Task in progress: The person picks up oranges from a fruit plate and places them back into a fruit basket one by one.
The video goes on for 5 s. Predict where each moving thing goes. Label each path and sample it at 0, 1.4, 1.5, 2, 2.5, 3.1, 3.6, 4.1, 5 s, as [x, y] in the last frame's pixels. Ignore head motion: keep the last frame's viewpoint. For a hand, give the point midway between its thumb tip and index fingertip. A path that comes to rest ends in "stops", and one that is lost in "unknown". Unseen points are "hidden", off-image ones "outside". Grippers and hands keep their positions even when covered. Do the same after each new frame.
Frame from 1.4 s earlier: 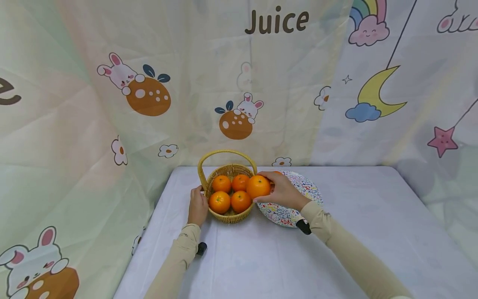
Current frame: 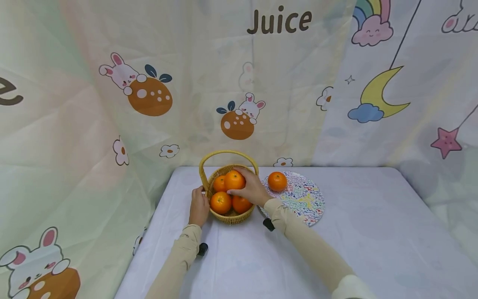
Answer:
right hand: [232, 180] [230, 180] [230, 180] [236, 185] [249, 192] [268, 185] [278, 174] [283, 176] [278, 178]

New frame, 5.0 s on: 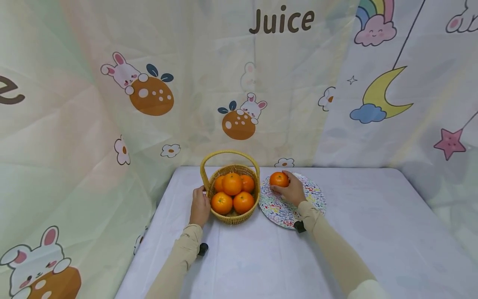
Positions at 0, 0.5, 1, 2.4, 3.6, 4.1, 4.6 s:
orange: [279, 182] [281, 182] [283, 186] [247, 194] [233, 204] stops
right hand: [280, 178] [281, 179] [283, 184] [247, 192] [230, 203] [230, 203] [234, 202]

